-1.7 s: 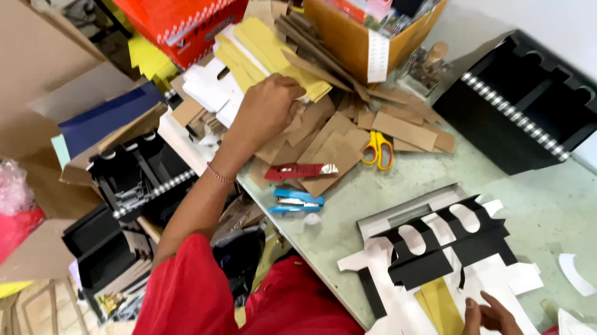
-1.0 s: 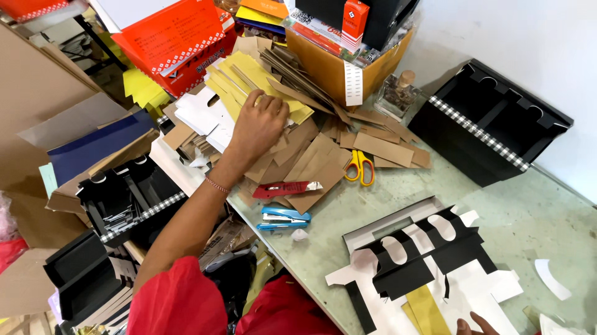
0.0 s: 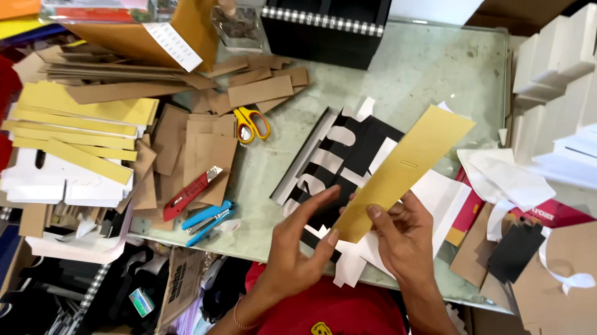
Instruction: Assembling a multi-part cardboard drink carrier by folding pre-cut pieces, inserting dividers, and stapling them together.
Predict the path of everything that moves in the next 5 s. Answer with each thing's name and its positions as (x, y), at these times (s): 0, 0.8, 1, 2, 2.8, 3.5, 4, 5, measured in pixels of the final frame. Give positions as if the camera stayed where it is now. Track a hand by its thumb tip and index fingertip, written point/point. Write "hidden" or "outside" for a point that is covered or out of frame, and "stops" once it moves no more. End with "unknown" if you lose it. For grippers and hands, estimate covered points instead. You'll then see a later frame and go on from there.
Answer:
yellow slotted cardboard strip: (403, 172) (387, 184) (386, 179) (391, 166) (386, 181) (393, 199) (352, 179) (351, 216)
left hand: (334, 230)/(334, 190) (347, 218)/(349, 196) (346, 218)/(348, 195) (344, 217)/(344, 189) (337, 226)/(344, 215) (335, 248)/(346, 236) (303, 238)/(309, 225) (341, 228)/(345, 210)
right hand: (372, 207)/(375, 185) (358, 214)/(360, 202) (357, 212)/(359, 198) (356, 213)/(367, 188) (368, 236)/(357, 226) (353, 245)/(355, 228) (304, 248)/(293, 241) (350, 226)/(348, 223)

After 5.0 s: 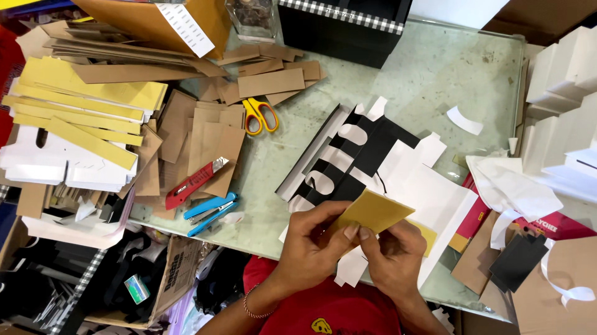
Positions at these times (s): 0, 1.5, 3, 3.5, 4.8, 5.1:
yellow slotted cardboard strip: (368, 216) (359, 227) (363, 240) (360, 251) (360, 259) (364, 263)
left hand: (356, 227)/(360, 209) (346, 223)/(345, 196) (341, 208)/(337, 178) (339, 205)/(333, 212) (337, 205)/(335, 212) (343, 209)/(339, 216)
right hand: (362, 225)/(360, 222) (357, 221)/(350, 211) (360, 226)/(352, 224) (359, 232)/(352, 231) (345, 247)/(336, 230) (358, 240)/(335, 248)

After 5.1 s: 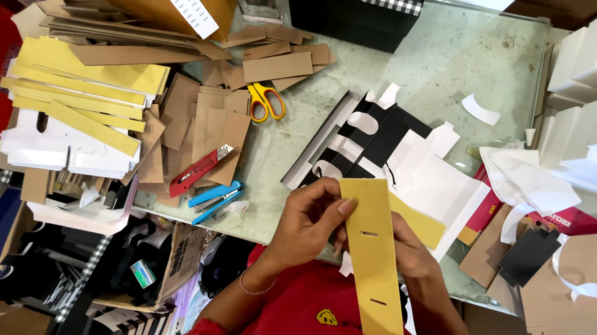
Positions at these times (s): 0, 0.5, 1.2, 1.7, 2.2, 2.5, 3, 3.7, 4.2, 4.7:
yellow slotted cardboard strip: (373, 257) (374, 261) (312, 253) (346, 243) (355, 256) (343, 258) (373, 235) (414, 211) (407, 195) (397, 198)
left hand: (353, 200)/(347, 208) (350, 205)/(355, 211) (271, 203)/(281, 204) (321, 203)/(324, 208) (337, 205)/(337, 213) (305, 204)/(308, 210) (359, 206)/(359, 189) (306, 178)/(301, 203) (307, 166)/(304, 209) (330, 198)/(355, 185)
right hand: (367, 232)/(343, 240) (361, 235)/(341, 231) (304, 270)/(298, 275) (351, 233)/(341, 220) (337, 251)/(333, 239) (354, 240)/(338, 229) (388, 228)/(361, 212) (441, 205)/(419, 180) (433, 194)/(420, 175) (419, 193)/(412, 184)

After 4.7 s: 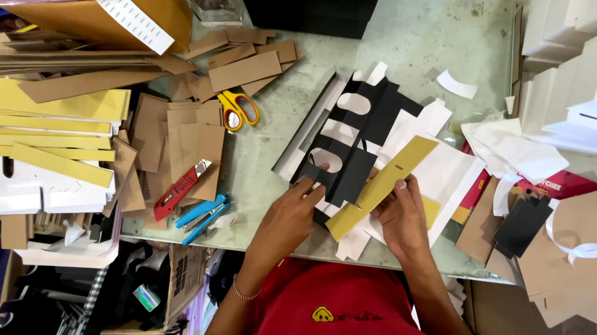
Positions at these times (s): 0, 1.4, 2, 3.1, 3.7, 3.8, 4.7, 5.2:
yellow slotted cardboard strip: (382, 188) (367, 171) (368, 163) (375, 150) (374, 154) stops
black ribbon handle: (365, 145) (365, 145) (365, 145) (365, 145) (399, 163) (394, 162) (390, 159) (381, 153)
left hand: (313, 199)/(336, 183) (310, 194)/(325, 198) (313, 192)/(322, 197) (312, 185)/(313, 199) (303, 185)/(308, 191) (303, 186)/(309, 193) (300, 189)/(300, 195) (298, 188)/(300, 194)
right hand: (403, 181)/(396, 171) (378, 163)/(370, 160) (372, 160)/(360, 174) (342, 190)/(345, 188) (404, 161)/(401, 151) (403, 159)/(398, 136) (403, 159)/(395, 138) (401, 164)/(393, 144)

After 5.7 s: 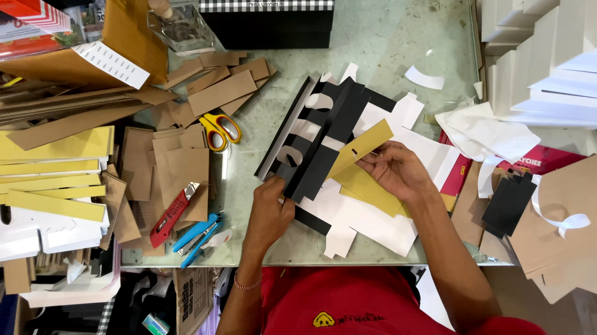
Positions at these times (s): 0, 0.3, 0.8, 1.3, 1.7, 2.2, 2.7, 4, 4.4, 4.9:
yellow slotted cardboard strip: (352, 154) (350, 152) (350, 151) (351, 151) (351, 151) (349, 145) (349, 141) (336, 142) (342, 138) (327, 134)
black ribbon handle: (360, 154) (355, 150) (354, 148) (355, 150) (354, 151) (354, 146) (356, 146) (338, 146) hidden hidden
left hand: (284, 198)/(285, 203) (284, 198)/(285, 203) (286, 198)/(288, 204) (285, 197)/(287, 205) (285, 197)/(286, 204) (288, 199)/(290, 202) (293, 197)/(296, 199) (320, 175)/(316, 183) (307, 180)/(301, 193) (306, 176)/(302, 186)
right hand: (380, 161)/(371, 146) (379, 161)/(372, 147) (380, 162)/(368, 145) (381, 158)/(369, 143) (372, 162)/(371, 151) (342, 158)/(387, 123) (356, 151)/(362, 160) (322, 183)/(334, 164) (328, 177)/(330, 172) (335, 168)/(340, 168)

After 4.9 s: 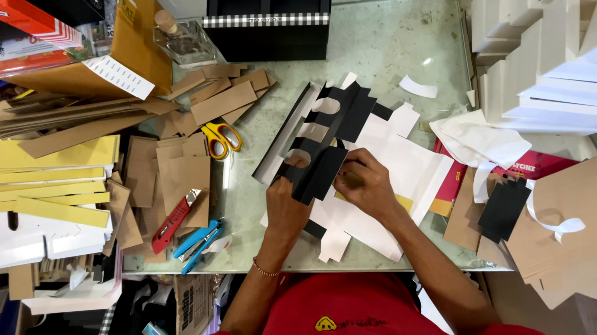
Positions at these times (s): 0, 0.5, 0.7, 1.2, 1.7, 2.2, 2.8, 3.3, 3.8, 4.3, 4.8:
yellow slotted cardboard strip: (326, 141) (311, 137) (311, 137) (307, 134) (302, 137) (312, 123) (319, 120) (323, 117) (315, 123) (310, 127) (305, 128)
black and white die-cut carrier blank: (353, 168) (352, 167) (352, 167) (350, 166) (343, 162) (339, 156) (343, 159) (344, 159) (342, 158) (340, 157) (336, 159)
black ribbon handle: hidden hidden hidden hidden (329, 149) (327, 147) (335, 148) (338, 149) (334, 148) (341, 142) (343, 135)
left hand: (307, 182)/(303, 191) (287, 190)/(288, 191) (281, 183)/(279, 187) (285, 166)/(270, 172) (251, 153)/(276, 186) (290, 130)/(289, 108) (313, 125)/(298, 109) (315, 132)/(307, 117) (303, 136)/(300, 116) (317, 163)/(320, 162) (317, 171)/(320, 168)
right hand: (335, 174)/(339, 174) (342, 169)/(346, 173) (340, 169)/(344, 174) (335, 172)/(339, 173) (334, 173)/(337, 175) (334, 173)/(336, 172) (336, 171)/(339, 172) (335, 170)/(339, 172) (337, 170)/(338, 171) (347, 158)/(351, 145) (357, 144)/(356, 142)

